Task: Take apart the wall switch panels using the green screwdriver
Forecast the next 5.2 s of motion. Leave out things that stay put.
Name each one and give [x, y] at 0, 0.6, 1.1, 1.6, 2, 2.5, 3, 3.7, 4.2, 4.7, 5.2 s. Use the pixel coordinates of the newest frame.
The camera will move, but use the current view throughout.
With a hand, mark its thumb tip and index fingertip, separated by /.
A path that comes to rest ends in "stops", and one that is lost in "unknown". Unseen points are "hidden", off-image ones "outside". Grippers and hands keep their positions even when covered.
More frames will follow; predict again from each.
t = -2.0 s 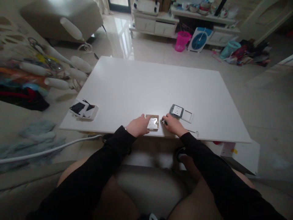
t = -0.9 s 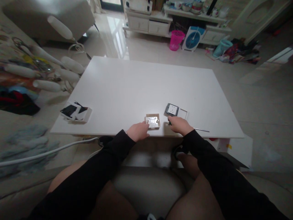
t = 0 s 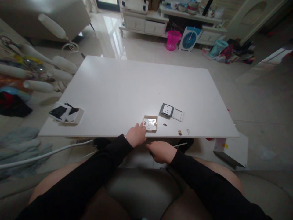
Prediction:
beige square mounting box: [150, 123] [151, 124] [149, 125] [148, 124] [145, 123] [145, 118] [148, 118] [144, 119] [145, 122] stops
left hand: [145, 138]/[146, 130] [142, 132]/[145, 130] [139, 127]/[143, 126] [136, 125]/[143, 125] [133, 125]/[140, 127] [135, 126]/[140, 126] [140, 129]/[145, 126] [144, 134]/[151, 129] [144, 134]/[146, 134] stops

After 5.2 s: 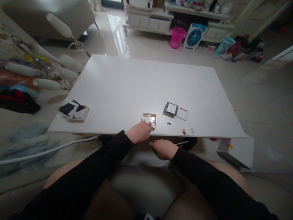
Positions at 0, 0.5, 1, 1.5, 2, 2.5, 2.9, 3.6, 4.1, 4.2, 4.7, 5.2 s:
green-handled screwdriver: [175, 145] [175, 145] [175, 145] [175, 145] [181, 111] [182, 111] [183, 120] [174, 122] [167, 119] [165, 120] [161, 122] [160, 124]
white socket module with dark frame: [171, 109] [171, 109] [171, 109] [171, 109] [171, 109] [171, 108] [171, 108] [158, 106] [154, 116] [153, 117] [152, 119] [152, 119]
left hand: [148, 133]/[150, 132] [148, 133]/[150, 132] [149, 133]/[151, 132] [150, 133]/[154, 131] [150, 133]/[153, 131] [148, 126]/[150, 124] [147, 125]/[149, 123] [148, 111]/[148, 107] [147, 118]/[149, 115] [147, 120]/[148, 118] [147, 124]/[147, 121] [148, 126]/[147, 121]
right hand: [156, 150]/[152, 150] [156, 151]/[152, 149] [155, 151]/[151, 149] [156, 150]/[151, 149] [176, 113]/[175, 113] [175, 114]/[176, 112] [173, 113]/[175, 112] [163, 111]/[166, 109] [161, 121]/[160, 117] [160, 121]/[159, 119] [157, 124]/[157, 122] [157, 126]/[158, 123]

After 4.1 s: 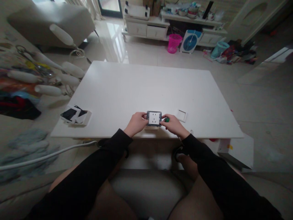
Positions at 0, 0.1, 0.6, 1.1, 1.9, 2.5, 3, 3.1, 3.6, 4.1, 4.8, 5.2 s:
green-handled screwdriver: [167, 121] [165, 122] [161, 124] [160, 126] [177, 123] [180, 108] [173, 109] [172, 109] [174, 108] [178, 105] [166, 102] [160, 95]
left hand: [147, 121]/[149, 118] [147, 122]/[149, 121] [148, 126]/[148, 123] [149, 128]/[147, 124] [147, 130]/[149, 118] [148, 131]/[150, 119] [150, 131]/[151, 118] [150, 131]/[151, 118] [150, 131]/[151, 119] [151, 132]/[152, 115] [167, 112]/[166, 104] [165, 100]/[163, 96]
right hand: [161, 123]/[160, 120] [160, 124]/[159, 122] [157, 127]/[157, 124] [157, 129]/[158, 126] [169, 122]/[167, 120] [177, 106]/[180, 99] [170, 107]/[173, 101] [169, 108]/[173, 101] [171, 107]/[174, 100] [175, 102]/[180, 94] [161, 104]/[169, 90] [169, 107]/[167, 100]

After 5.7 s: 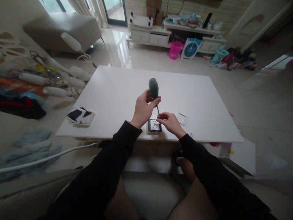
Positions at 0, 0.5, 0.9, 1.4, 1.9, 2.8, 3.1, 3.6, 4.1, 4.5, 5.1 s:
green-handled screwdriver: [155, 94] [153, 93] [151, 92] [147, 89] [147, 89] [152, 100] [150, 103] [146, 102] [150, 103] [146, 106] [148, 106]
small dark screw: [159, 116] [159, 116] [159, 116] [159, 113] [157, 114] [150, 122] [148, 122] [145, 122] hidden hidden hidden
left hand: [161, 99]/[158, 94] [159, 96]/[156, 91] [158, 95]/[155, 90] [155, 91]/[151, 87] [155, 92]/[152, 88] [154, 106]/[154, 102] [152, 109]/[151, 106] [149, 108]/[148, 105] [153, 109]/[152, 105] [149, 112]/[149, 108] [151, 112]/[150, 109]
right hand: [156, 120]/[157, 118] [156, 117]/[157, 119] [157, 116]/[158, 117] [157, 114]/[158, 113] [156, 116]/[157, 113] [154, 134]/[153, 119] [154, 134]/[153, 120] [154, 134]/[152, 121] [152, 135]/[151, 122] stops

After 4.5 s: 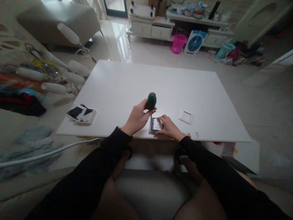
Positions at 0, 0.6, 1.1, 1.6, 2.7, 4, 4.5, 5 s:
green-handled screwdriver: [151, 104] [153, 104] [153, 105] [154, 105] [156, 107] [155, 110] [153, 116] [154, 117]
left hand: [155, 110]/[154, 106] [156, 110]/[155, 107] [156, 111]/[156, 108] [156, 111]/[156, 108] [156, 113]/[157, 110] [156, 116]/[156, 114] [151, 121]/[151, 120] [150, 123]/[151, 123]

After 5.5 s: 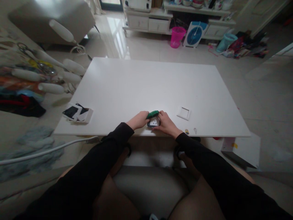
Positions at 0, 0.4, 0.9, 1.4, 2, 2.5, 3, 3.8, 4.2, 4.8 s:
green-handled screwdriver: [152, 114] [152, 114] [149, 108] [143, 100] [147, 102] [147, 103] [146, 103] [147, 106] [149, 107] [150, 107]
left hand: [149, 119]/[149, 120] [150, 119]/[149, 120] [152, 112]/[149, 113] [149, 105]/[147, 100] [151, 108]/[151, 104] [152, 108]/[151, 105] [151, 109]/[149, 100] [152, 111]/[151, 103] [152, 113]/[151, 102] [156, 111]/[151, 101]

